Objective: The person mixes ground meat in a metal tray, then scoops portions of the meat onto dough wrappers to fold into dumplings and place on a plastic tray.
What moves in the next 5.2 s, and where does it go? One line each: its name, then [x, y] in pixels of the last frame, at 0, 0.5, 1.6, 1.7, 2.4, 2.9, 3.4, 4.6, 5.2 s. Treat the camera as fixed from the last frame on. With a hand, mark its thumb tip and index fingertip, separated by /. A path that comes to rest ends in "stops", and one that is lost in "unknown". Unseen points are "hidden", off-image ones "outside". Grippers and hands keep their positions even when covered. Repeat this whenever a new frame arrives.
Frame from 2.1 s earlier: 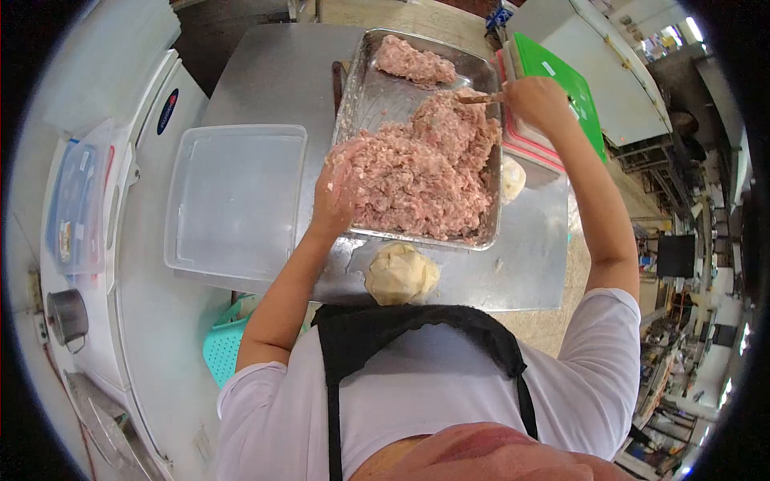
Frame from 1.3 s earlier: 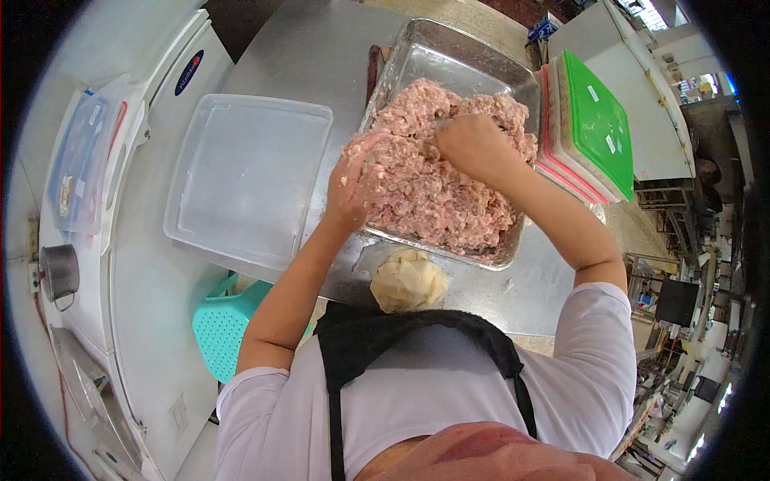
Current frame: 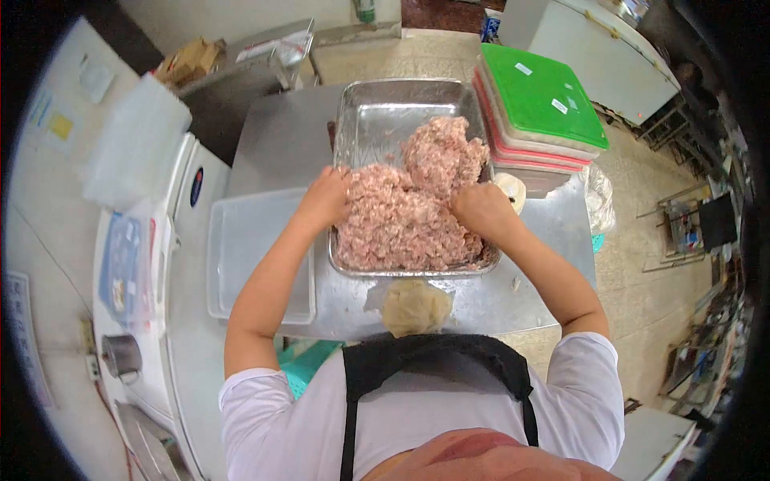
metal spoon: [449, 206] [473, 205] [520, 212] [524, 215] [512, 221] [526, 218] [514, 144] [513, 164] [505, 229]
pile of ground meat: [411, 207] [431, 204] [443, 207] [448, 209] [439, 206] [434, 207] [443, 209] [435, 206] [425, 210]
left hand: [349, 201]/[353, 177] [411, 162]/[417, 127] [457, 229]/[470, 209] [435, 224]/[467, 195] [394, 207]/[436, 184] [440, 132]/[475, 133] [466, 170]/[475, 136] [455, 162]/[455, 149] [414, 172]/[426, 155]
right hand: [461, 203]/[467, 205] [498, 207]/[501, 206] [527, 179]/[521, 214] [535, 184]/[526, 217] [508, 192]/[499, 217] [529, 186]/[516, 214] [517, 113]/[503, 140] [528, 131]/[508, 159] [500, 201]/[492, 224]

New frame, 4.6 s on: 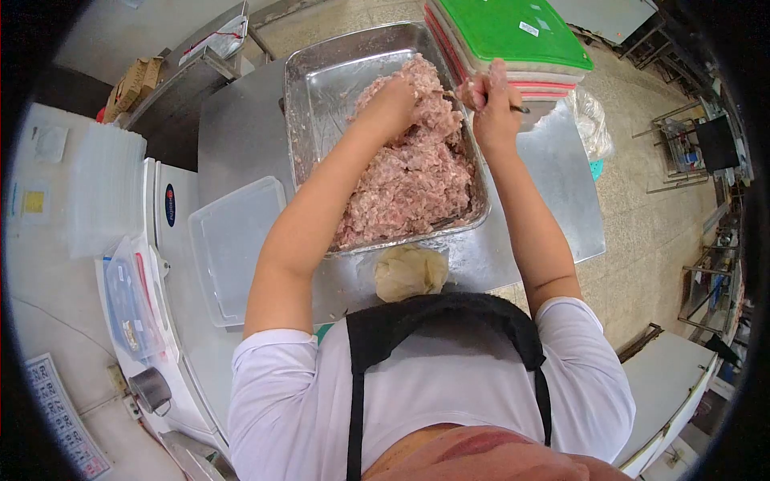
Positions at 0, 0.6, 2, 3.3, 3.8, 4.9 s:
metal spoon: [481, 102] [486, 179] [474, 165] [518, 189] [498, 187] [450, 155]
pile of ground meat: [407, 162] [394, 171] [388, 170] [403, 157] [403, 164] [386, 171]
left hand: [419, 110]/[417, 95] [373, 132]/[382, 111] [393, 175]/[395, 147] [409, 165]/[407, 159] [397, 153]/[399, 143] [343, 172]/[342, 161]
right hand: [491, 60]/[475, 96] [473, 148]/[470, 176] [481, 120]/[470, 163] [523, 155]/[513, 189] [492, 153]/[489, 184] [425, 119]/[442, 156]

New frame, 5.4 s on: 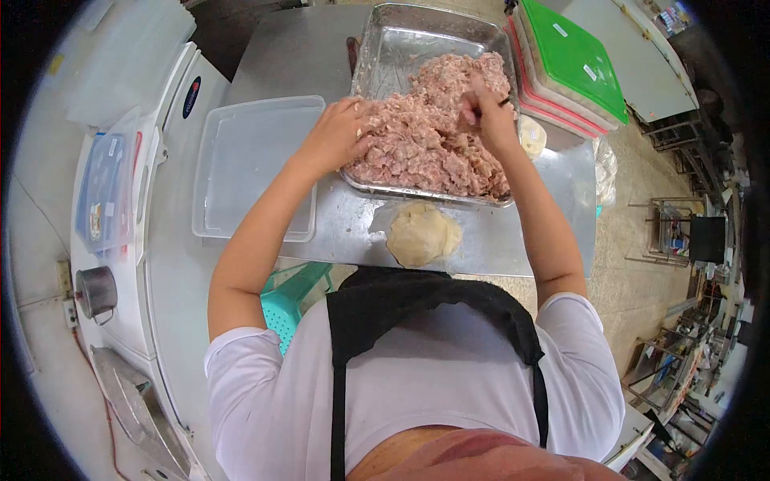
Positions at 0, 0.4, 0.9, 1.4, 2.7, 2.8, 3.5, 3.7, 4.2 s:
metal spoon: [481, 112] [484, 121] [491, 111] [499, 101] [534, 125] [537, 128] [531, 123] [535, 130] [540, 156]
pile of ground meat: [431, 132] [427, 133] [434, 122] [442, 121] [450, 128] [448, 126] [458, 122] [456, 121] [448, 125]
left hand: [374, 135]/[376, 123] [369, 126]/[377, 116] [376, 116]/[384, 106] [397, 126]/[398, 117] [472, 119]/[471, 100] [476, 117]/[475, 99] [480, 99]/[480, 85] [457, 139]/[464, 113] [443, 160]/[450, 137]
right hand: [472, 74]/[475, 113] [472, 85]/[469, 116] [415, 90]/[423, 122] [497, 62]/[488, 95] [571, 96]/[551, 125] [562, 99]/[541, 122] [531, 91]/[517, 113] [532, 91]/[525, 121] [550, 124]/[544, 144]

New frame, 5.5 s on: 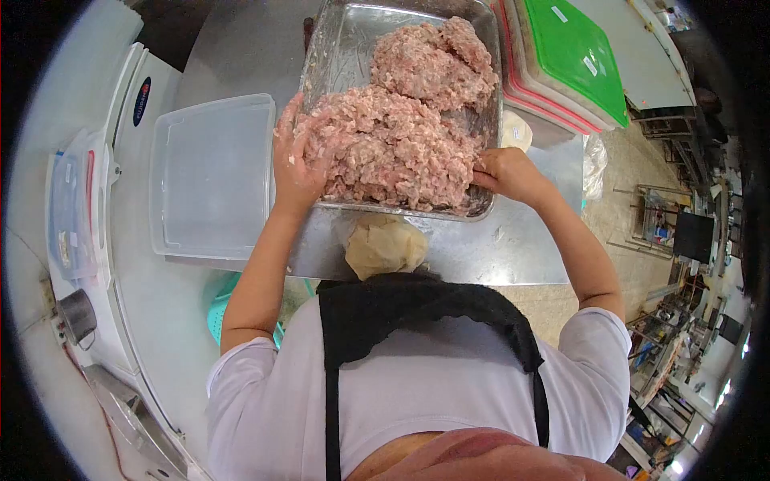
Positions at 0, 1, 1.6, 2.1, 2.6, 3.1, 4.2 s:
metal spoon: [479, 170] [458, 150] [390, 186] [417, 105] [424, 162] [367, 193] [344, 139]
pile of ground meat: [401, 126] [370, 138] [367, 128] [376, 123] [368, 132] [378, 123] [373, 125]
left hand: [332, 133]/[328, 111] [290, 131]/[310, 108] [270, 142]/[296, 105] [283, 135]/[298, 105] [266, 128]/[291, 100] [260, 127]/[280, 99] [276, 129]/[284, 95]
right hand: [474, 175]/[479, 168] [492, 140]/[530, 141] [390, 187]/[401, 188] [426, 117]/[444, 123] [453, 154]/[476, 159] [369, 196]/[391, 201] [355, 136]/[369, 131]

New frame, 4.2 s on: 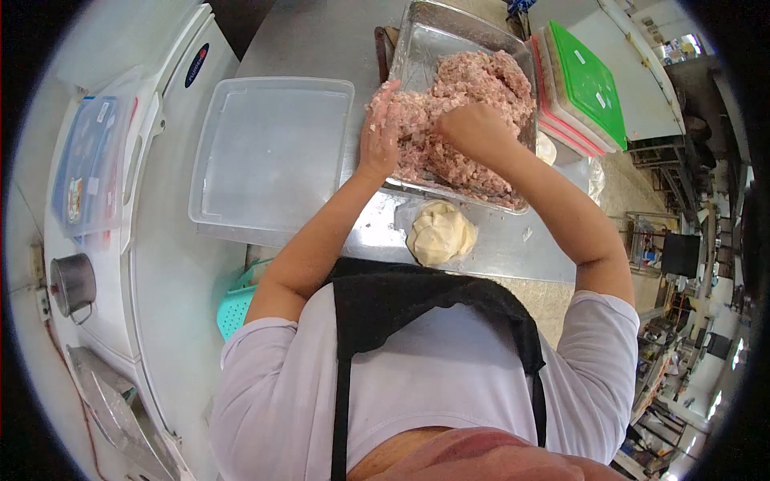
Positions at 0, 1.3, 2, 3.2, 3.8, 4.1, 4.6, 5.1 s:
metal spoon: [433, 130] [502, 182] [514, 202] [547, 137] [535, 127] [542, 167] [512, 192] [541, 133]
pile of ground meat: [460, 123] [469, 125] [470, 125] [487, 121] [477, 114] [483, 121] stops
left hand: [391, 104]/[394, 81] [406, 108]/[410, 88] [410, 105]/[412, 87] [444, 131]/[437, 102] [455, 194]/[453, 181] [448, 191]/[447, 182] [433, 130]/[432, 112] [443, 135]/[440, 104]
right hand: [445, 128]/[453, 127] [519, 182]/[522, 182] [529, 205]/[531, 206] [564, 134]/[575, 135] [538, 127]/[553, 128] [564, 157]/[574, 159] [519, 187]/[528, 196] [559, 143]/[566, 145]

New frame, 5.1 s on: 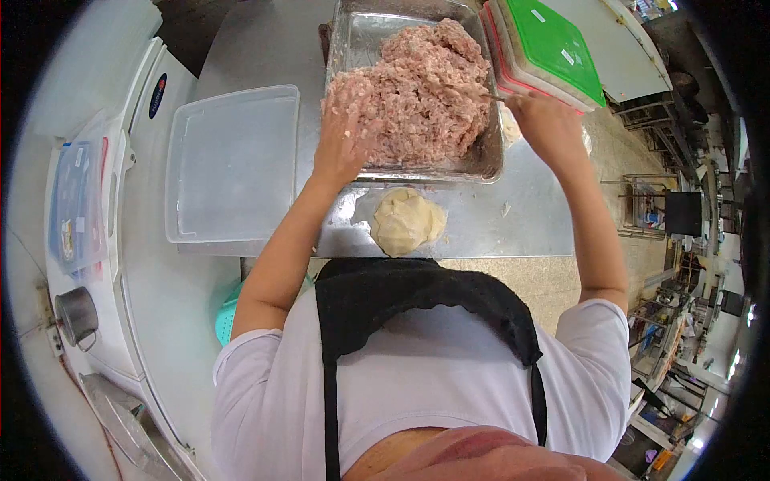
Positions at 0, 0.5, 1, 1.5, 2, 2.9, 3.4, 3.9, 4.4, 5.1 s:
metal spoon: [491, 97] [439, 144] [469, 147] [432, 107] [493, 61] [505, 50] [498, 55] [479, 119] [410, 131] [479, 94]
pile of ground meat: [419, 99] [415, 95] [412, 98] [413, 91] [422, 90] [419, 88] [423, 86] [412, 91] stops
left hand: [379, 120]/[372, 88] [373, 119]/[366, 86] [364, 115]/[356, 83] unknown
right hand: [513, 104]/[523, 106] [435, 143]/[450, 139] [471, 149]/[486, 146] [434, 114]/[439, 122] [509, 67]/[518, 75] [523, 63]/[535, 67] [513, 62]/[527, 71] [500, 110]/[518, 116] [406, 132]/[415, 130] [475, 88]/[487, 99]

